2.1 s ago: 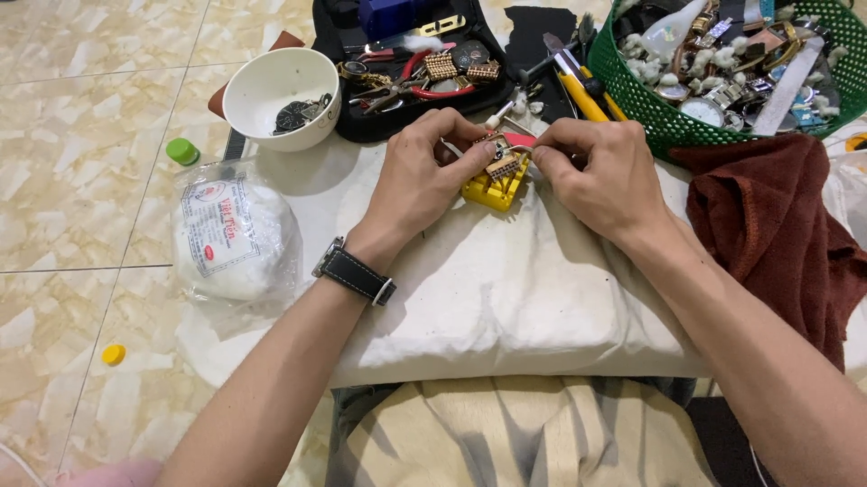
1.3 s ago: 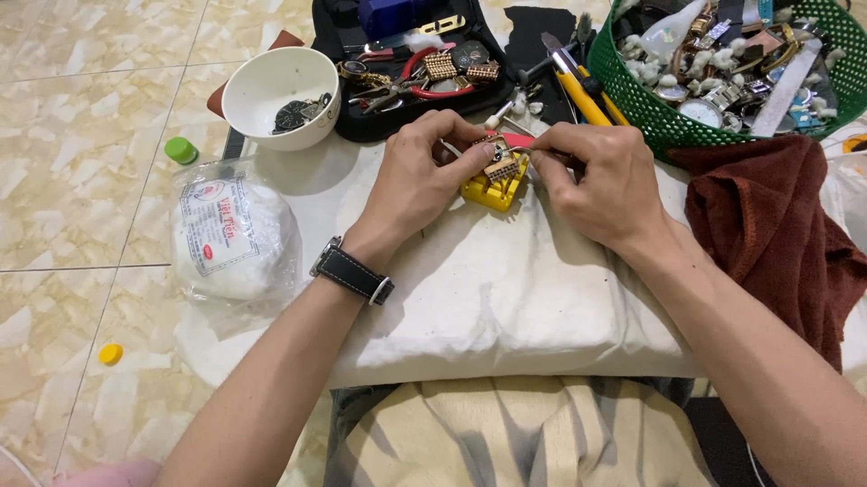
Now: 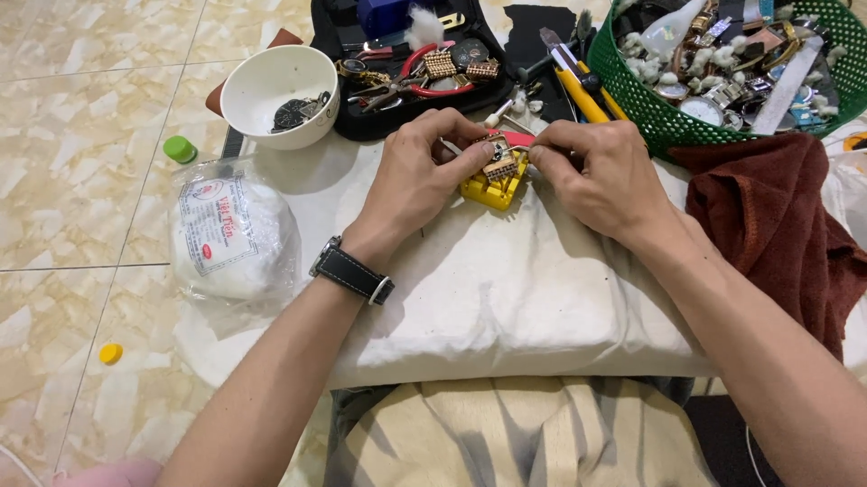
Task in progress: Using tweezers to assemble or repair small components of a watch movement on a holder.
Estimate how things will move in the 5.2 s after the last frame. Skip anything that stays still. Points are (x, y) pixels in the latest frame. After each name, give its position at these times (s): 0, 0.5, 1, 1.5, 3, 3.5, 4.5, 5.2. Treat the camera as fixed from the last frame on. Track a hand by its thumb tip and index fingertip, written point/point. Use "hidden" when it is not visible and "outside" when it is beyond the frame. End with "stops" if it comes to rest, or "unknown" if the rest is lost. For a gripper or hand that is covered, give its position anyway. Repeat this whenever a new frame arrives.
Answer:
left hand: (491, 149)/(487, 140) (493, 150)/(487, 140) (490, 149)/(489, 136) (487, 146)/(492, 126) (487, 159)/(495, 122) (488, 159)/(494, 125) (486, 190)/(509, 135) (493, 185)/(495, 133)
right hand: (545, 148)/(534, 161) (545, 151)/(535, 162) (544, 146)/(531, 151) (545, 149)/(531, 155) (545, 151)/(530, 145) (546, 146)/(533, 141) (547, 142)/(536, 137) (549, 140)/(538, 135)

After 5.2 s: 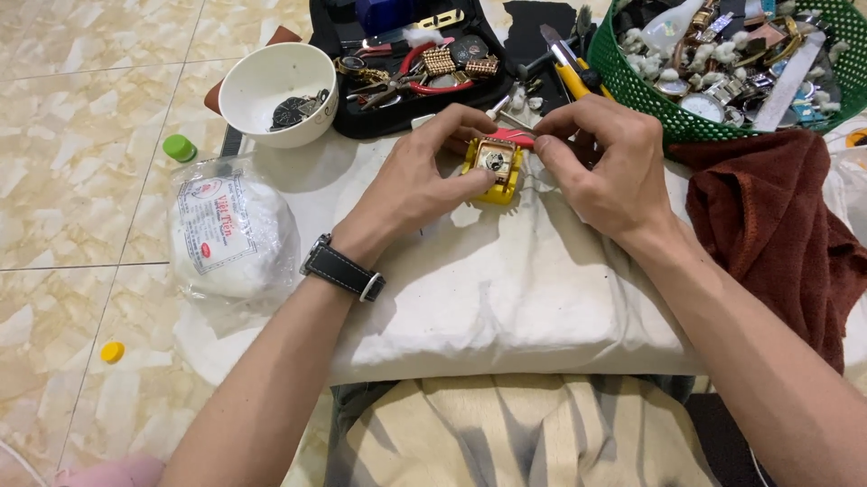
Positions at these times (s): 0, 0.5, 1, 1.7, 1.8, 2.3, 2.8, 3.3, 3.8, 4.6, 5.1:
rose-gold watch case with movement: (494, 162) (497, 164) (498, 165) (501, 164) (501, 164) (500, 165) (492, 166) (492, 166) (492, 166) (475, 166) (493, 159)
curved metal tweezers: (547, 138) (547, 138) (554, 151) (551, 156) (551, 157) (552, 148) (543, 148) (514, 153) (452, 121) (437, 135) (446, 153)
left hand: (493, 182)/(495, 131) (503, 176)/(488, 145) (501, 166)/(493, 134) (496, 166)/(496, 152) (496, 164)/(496, 151) (495, 163)/(495, 150) (504, 125)/(492, 138) (515, 138)/(504, 138) (446, 88)/(470, 72) (460, 139)/(458, 115) (471, 152)/(483, 144)
right hand: (549, 138)/(538, 132) (545, 138)/(538, 129) (552, 145)/(541, 141) (552, 149)/(537, 147) (550, 149)/(536, 148) (551, 143)/(540, 138) (518, 148)/(533, 127) (512, 169)/(529, 151) (531, 150)/(525, 141) (496, 200)/(487, 139) (522, 194)/(518, 153)

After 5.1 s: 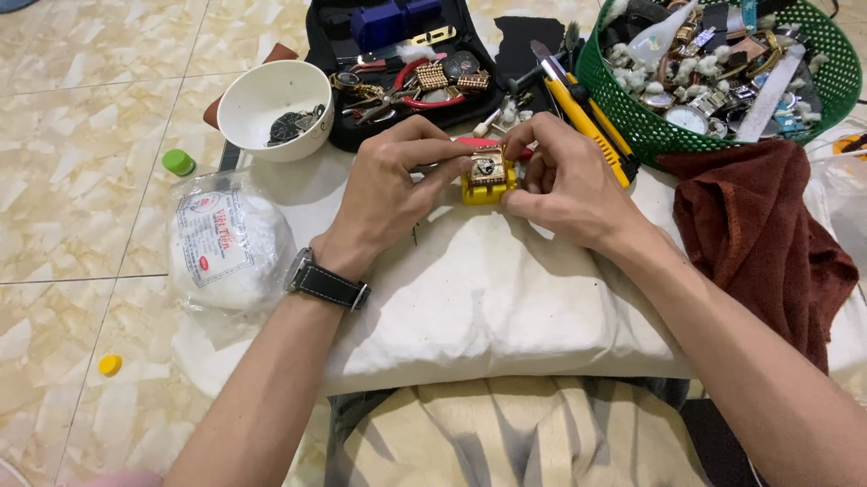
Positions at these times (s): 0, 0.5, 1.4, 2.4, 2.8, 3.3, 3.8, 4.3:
curved metal tweezers: (440, 162) (442, 167) (441, 168) (441, 169) (443, 167) (447, 183) stops
left hand: (465, 161)/(475, 153) (466, 162)/(473, 161) (465, 157)/(474, 160) (467, 159)/(477, 159) (480, 163)/(479, 145) (484, 182)/(484, 159) (479, 179)/(485, 163) (489, 186)/(477, 169)
right hand: (515, 201)/(511, 161) (513, 198)/(509, 163) (516, 166)/(508, 161) (551, 133)/(542, 129) (557, 153)/(552, 138) (514, 184)/(510, 156) (501, 191)/(497, 155) (550, 152)/(546, 138)

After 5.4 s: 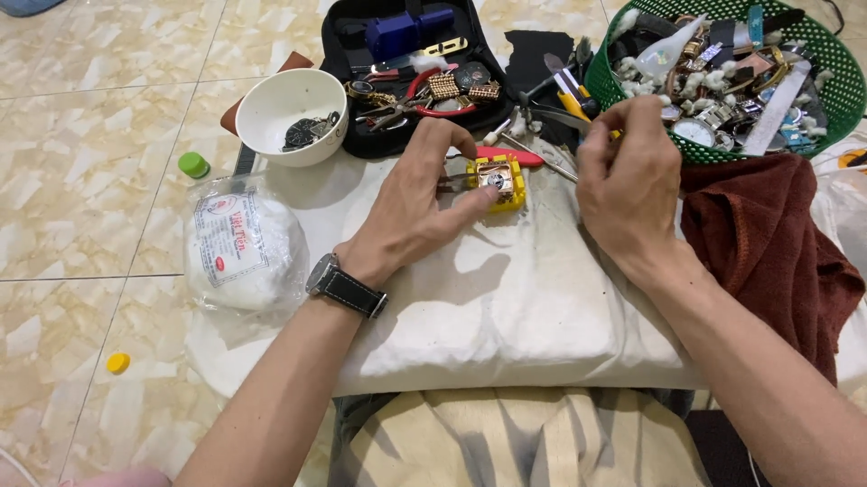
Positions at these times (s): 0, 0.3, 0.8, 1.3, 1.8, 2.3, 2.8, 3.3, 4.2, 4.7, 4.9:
curved metal tweezers: (455, 183) (442, 164) (450, 173) (453, 174) (452, 174) (454, 176) stops
dark steel tweezers: (569, 120) (555, 128) (547, 136) (536, 150) (553, 150) (556, 170) (557, 177) (552, 175) stops
left hand: (498, 193)/(472, 152) (475, 152)/(464, 146) (484, 174)/(482, 169) (483, 173)/(482, 172) (482, 171)/(478, 170) (485, 173)/(483, 172) stops
right hand: (599, 126)/(601, 125) (571, 139)/(577, 138) (561, 147)/(558, 123) (545, 172)/(546, 147) (568, 161)/(556, 142) (561, 170)/(553, 163) (561, 178)/(552, 169) (557, 173)/(551, 166) (558, 171)/(553, 166) stops

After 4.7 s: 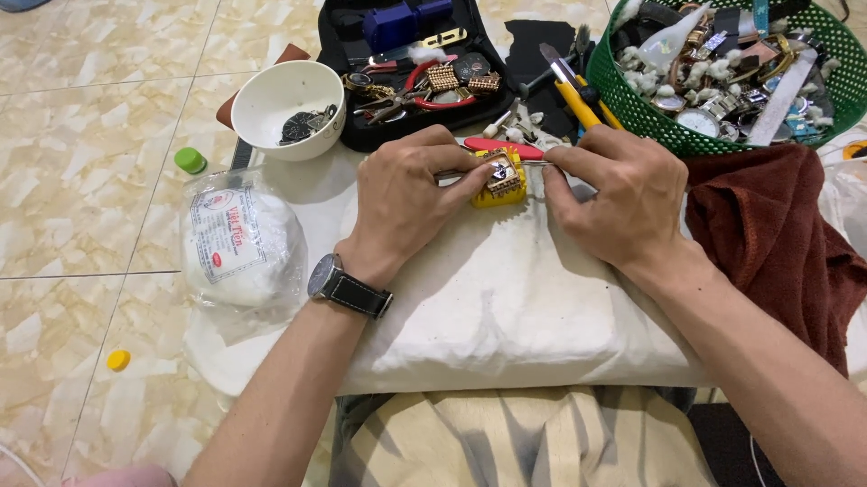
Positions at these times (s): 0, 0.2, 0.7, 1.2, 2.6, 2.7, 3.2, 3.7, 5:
right hand: (556, 162)/(549, 155) (552, 160)/(547, 156) (530, 183)/(527, 162) (517, 197)/(512, 157) (518, 171)/(516, 164) stops

